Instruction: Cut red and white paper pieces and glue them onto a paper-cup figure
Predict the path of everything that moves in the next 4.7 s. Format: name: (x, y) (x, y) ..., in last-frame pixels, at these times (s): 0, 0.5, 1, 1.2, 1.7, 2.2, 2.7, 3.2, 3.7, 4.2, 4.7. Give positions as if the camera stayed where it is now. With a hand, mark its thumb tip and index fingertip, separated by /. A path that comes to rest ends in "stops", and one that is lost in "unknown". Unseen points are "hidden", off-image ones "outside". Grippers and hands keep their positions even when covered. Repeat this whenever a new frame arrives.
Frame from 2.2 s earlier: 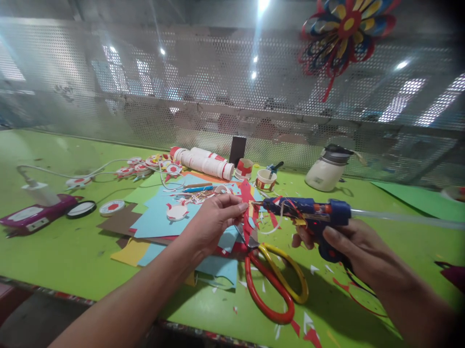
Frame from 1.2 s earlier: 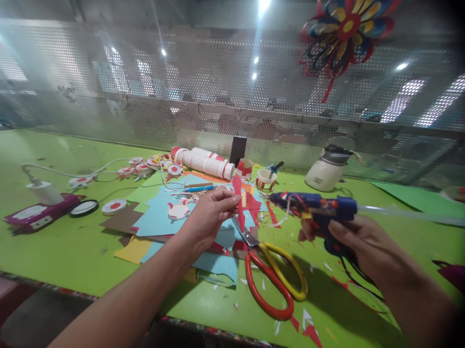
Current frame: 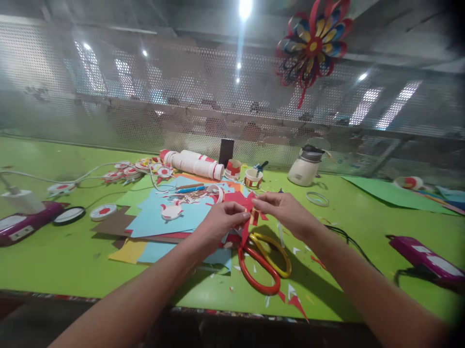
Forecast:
red paper strip with yellow piece: (248, 215) (254, 216) (252, 220) (253, 221) (254, 221) (254, 222) (255, 222) (255, 223) (253, 223) stops
right hand: (254, 203)/(252, 207) (260, 201)/(260, 204) (257, 204)/(258, 210) (256, 204)/(259, 211) (255, 205)/(258, 212) (255, 206)/(258, 213) (255, 206)/(258, 215) (254, 208)/(258, 213) (252, 209)/(254, 218) (251, 215)/(252, 220) (251, 216)/(252, 220)

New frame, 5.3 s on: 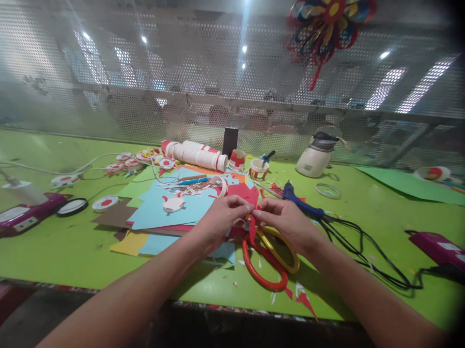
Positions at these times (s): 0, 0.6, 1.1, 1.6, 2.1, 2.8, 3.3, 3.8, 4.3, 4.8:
red paper strip with yellow piece: (253, 217) (258, 219) (258, 219) (259, 218) (260, 217) (260, 217) (260, 219) (254, 225) (255, 213) (253, 208)
left hand: (255, 205)/(250, 210) (264, 210)/(255, 216) (266, 217)/(254, 215) (269, 218)/(254, 215) (269, 220)/(254, 216) (270, 221)/(255, 216) (267, 219)/(254, 215) (261, 215)/(252, 211) (264, 214)/(251, 217) (257, 207)/(249, 211)
right hand: (251, 213)/(257, 217) (257, 206)/(259, 211) (257, 205)/(261, 213) (258, 204)/(259, 212) (259, 203)/(261, 214) (259, 202)/(262, 213) (258, 202)/(260, 211) (254, 210)/(259, 218) (254, 208)/(259, 217) (256, 204)/(256, 211)

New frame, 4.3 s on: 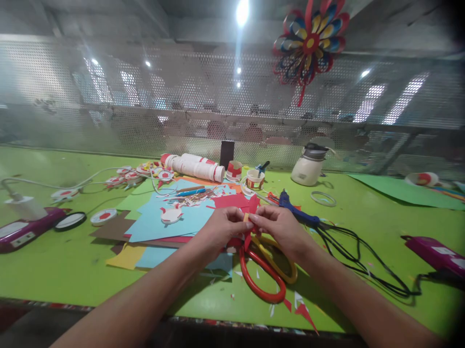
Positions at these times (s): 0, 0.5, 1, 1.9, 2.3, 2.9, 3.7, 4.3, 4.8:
red paper strip with yellow piece: (250, 221) (248, 216) (246, 204) (243, 215) (243, 217) (246, 216) (242, 226) (245, 220) (245, 218)
round white cutout with red tips: (171, 215) (171, 215) (171, 215) (171, 215) (171, 215) (171, 215) (171, 215) (186, 208) (237, 217)
left hand: (258, 222)/(247, 225) (252, 216)/(245, 220) (247, 209)/(244, 212) (241, 203)/(243, 213) (251, 215)/(242, 219) (241, 203)/(244, 214) (156, 205)/(150, 211) (175, 206)/(176, 206) (233, 208)/(230, 210)
right hand: (249, 216)/(254, 225) (251, 212)/(251, 219) (244, 220)/(250, 230) (248, 218)/(247, 223) (247, 219)/(244, 222) (252, 217)/(253, 220) (246, 225)/(249, 226) (250, 222)/(253, 225) (249, 217)/(250, 220)

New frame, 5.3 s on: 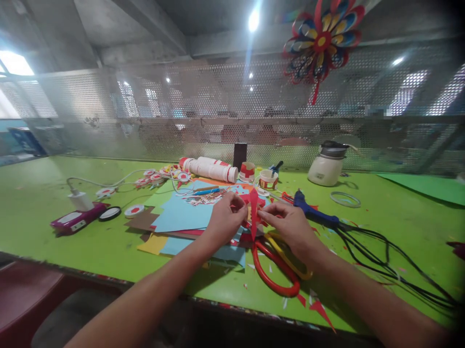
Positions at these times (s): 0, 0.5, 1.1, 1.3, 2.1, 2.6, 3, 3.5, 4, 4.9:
red paper strip with yellow piece: (254, 213) (254, 215) (259, 224) (262, 229) (262, 229) (255, 225) (251, 219) (249, 218) (240, 211) (196, 212)
round white cutout with red tips: (250, 215) (252, 218) (261, 227) (265, 231) (265, 232) (259, 223) (253, 219) (251, 218) (242, 211) (197, 211)
left hand: (248, 207)/(243, 208) (249, 212)/(244, 209) (255, 219)/(250, 216) (258, 222)/(253, 219) (259, 223)/(254, 218) (254, 217)/(248, 211) (249, 214)/(243, 209) (246, 212)/(240, 208) (238, 209)/(233, 205) (191, 212)/(192, 211)
right hand: (258, 212)/(262, 219) (259, 211)/(264, 218) (263, 205)/(264, 212) (262, 209)/(266, 217) (264, 205)/(267, 213) (266, 200)/(264, 208) (265, 203)/(262, 213) (263, 204)/(262, 218) (267, 201)/(265, 216) (259, 214)/(262, 226)

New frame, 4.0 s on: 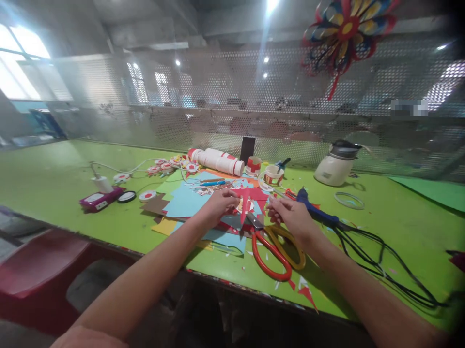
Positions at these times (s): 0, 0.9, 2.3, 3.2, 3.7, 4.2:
red paper strip with yellow piece: (244, 205) (203, 202) (209, 201) stops
round white cutout with red tips: (246, 205) (204, 201) stops
white paper cup bottom with red center: (147, 195) (147, 195) (146, 187) (257, 209) stops
left hand: (242, 202)/(238, 199) (198, 201)/(199, 201) (148, 181)/(150, 180) (264, 202)/(261, 198) (263, 205)/(258, 198) (258, 206)/(259, 197)
right hand: (270, 197)/(267, 210) (261, 209)/(263, 219) (260, 210)/(261, 220) (252, 220)/(255, 196) (256, 216)/(259, 199) (255, 216)/(257, 196)

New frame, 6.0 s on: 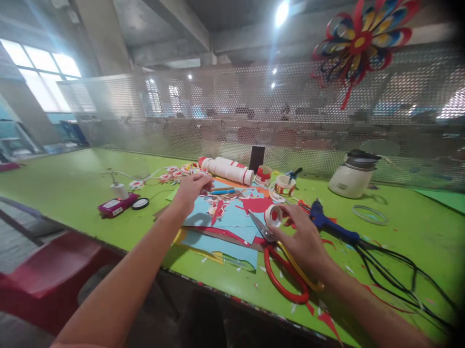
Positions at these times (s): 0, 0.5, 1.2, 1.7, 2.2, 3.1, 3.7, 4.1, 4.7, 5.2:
red paper strip with yellow piece: (218, 211) (216, 211) (245, 211) (262, 214) (268, 220) (263, 235) hidden hidden hidden hidden
round white cutout with red tips: (217, 210) (216, 209) (245, 210) (262, 213) (266, 220) (269, 230) stops
white paper cup bottom with red center: (273, 217) (274, 218) (271, 220) (288, 205) (281, 210) (279, 221) (278, 219) stops
left hand: (213, 179)/(214, 185) (218, 202)/(215, 201) (236, 212)/(234, 214) (252, 213)/(250, 214) (264, 213)/(256, 214) (269, 219)/(263, 214) (269, 219)/(267, 213) (271, 217)/(268, 210) (270, 218)/(268, 209) (269, 217)/(268, 213)
right hand: (271, 224)/(274, 209) (270, 225)/(273, 209) (269, 226)/(269, 213) (287, 210)/(282, 202) (278, 216)/(280, 204) (273, 228)/(282, 212) (275, 227)/(278, 209) (277, 226)/(277, 207) stops

